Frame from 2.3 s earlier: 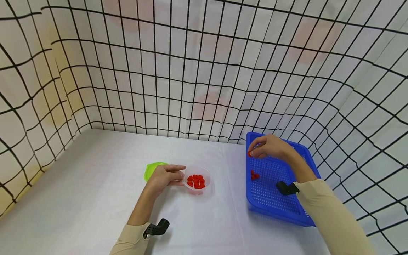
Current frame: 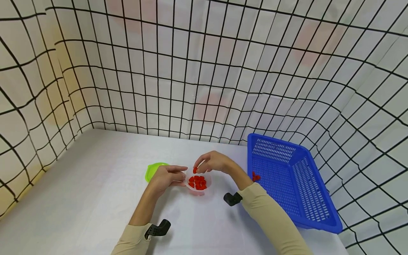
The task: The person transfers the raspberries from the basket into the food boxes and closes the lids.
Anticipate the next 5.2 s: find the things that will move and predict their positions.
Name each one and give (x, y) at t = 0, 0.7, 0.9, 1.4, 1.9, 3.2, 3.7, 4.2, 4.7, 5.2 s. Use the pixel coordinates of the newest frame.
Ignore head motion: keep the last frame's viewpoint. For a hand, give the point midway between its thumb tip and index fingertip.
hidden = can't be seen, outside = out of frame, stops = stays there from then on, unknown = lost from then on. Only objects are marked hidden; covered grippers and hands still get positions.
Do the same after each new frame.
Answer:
right hand: (198, 169) (198, 171) (197, 172) (197, 172) (201, 166) (245, 157) (262, 163) (264, 171) (262, 174) (261, 176)

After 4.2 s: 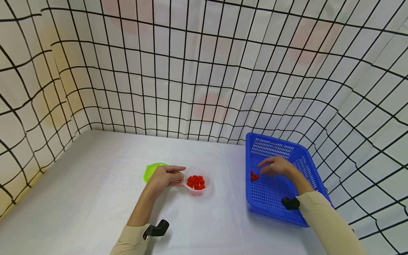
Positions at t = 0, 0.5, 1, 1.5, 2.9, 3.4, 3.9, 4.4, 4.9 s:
red raspberry: (257, 177) (257, 177) (257, 177) (255, 175) (256, 160) (240, 153) (217, 159) (205, 164) (200, 172)
right hand: (262, 170) (261, 173) (260, 175) (259, 176) (257, 159) (242, 153) (220, 158) (208, 164) (203, 172)

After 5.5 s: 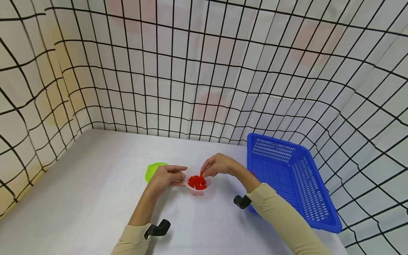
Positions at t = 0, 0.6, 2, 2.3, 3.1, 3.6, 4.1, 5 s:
right hand: (205, 174) (204, 174) (226, 155) (239, 154) (258, 166) (257, 173) (256, 177) (256, 178)

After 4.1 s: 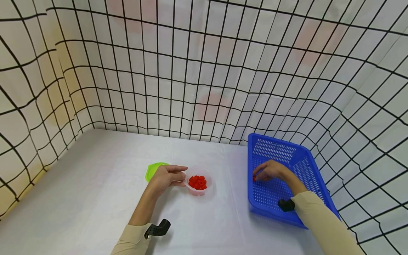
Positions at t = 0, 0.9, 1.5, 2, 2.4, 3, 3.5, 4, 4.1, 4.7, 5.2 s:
red raspberry: (254, 179) (254, 179) (254, 181) (254, 182) (255, 182) (257, 171) (257, 162) (242, 156) (237, 156) (211, 160) (199, 169)
right hand: (257, 177) (257, 178) (257, 180) (257, 180) (258, 180) (260, 171) (260, 161) (246, 156) (241, 155) (215, 159) (203, 168)

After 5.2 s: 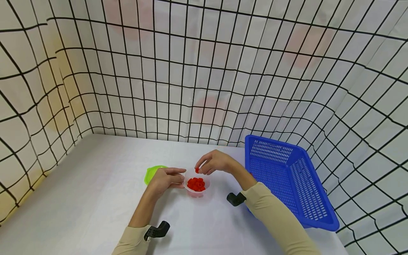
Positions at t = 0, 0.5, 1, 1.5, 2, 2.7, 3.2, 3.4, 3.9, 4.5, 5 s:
red raspberry: (197, 171) (195, 174) (195, 175) (195, 180) hidden hidden hidden hidden hidden hidden hidden
right hand: (201, 169) (199, 172) (199, 175) (199, 174) (220, 156) (255, 157) (256, 165) (256, 167) (255, 172) (254, 175) (257, 174)

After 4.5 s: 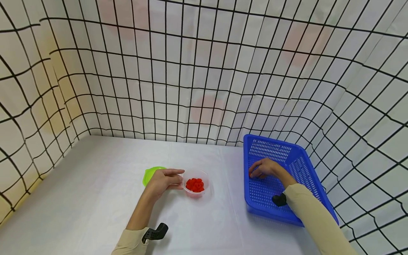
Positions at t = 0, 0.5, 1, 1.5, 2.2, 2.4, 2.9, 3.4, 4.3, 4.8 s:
red raspberry: (251, 174) (251, 174) (256, 167) (250, 154) (214, 156) (205, 160) (196, 174) (193, 180) stops
right hand: (252, 174) (256, 174) (259, 168) (254, 155) (217, 155) (209, 160) (201, 174) (197, 179) stops

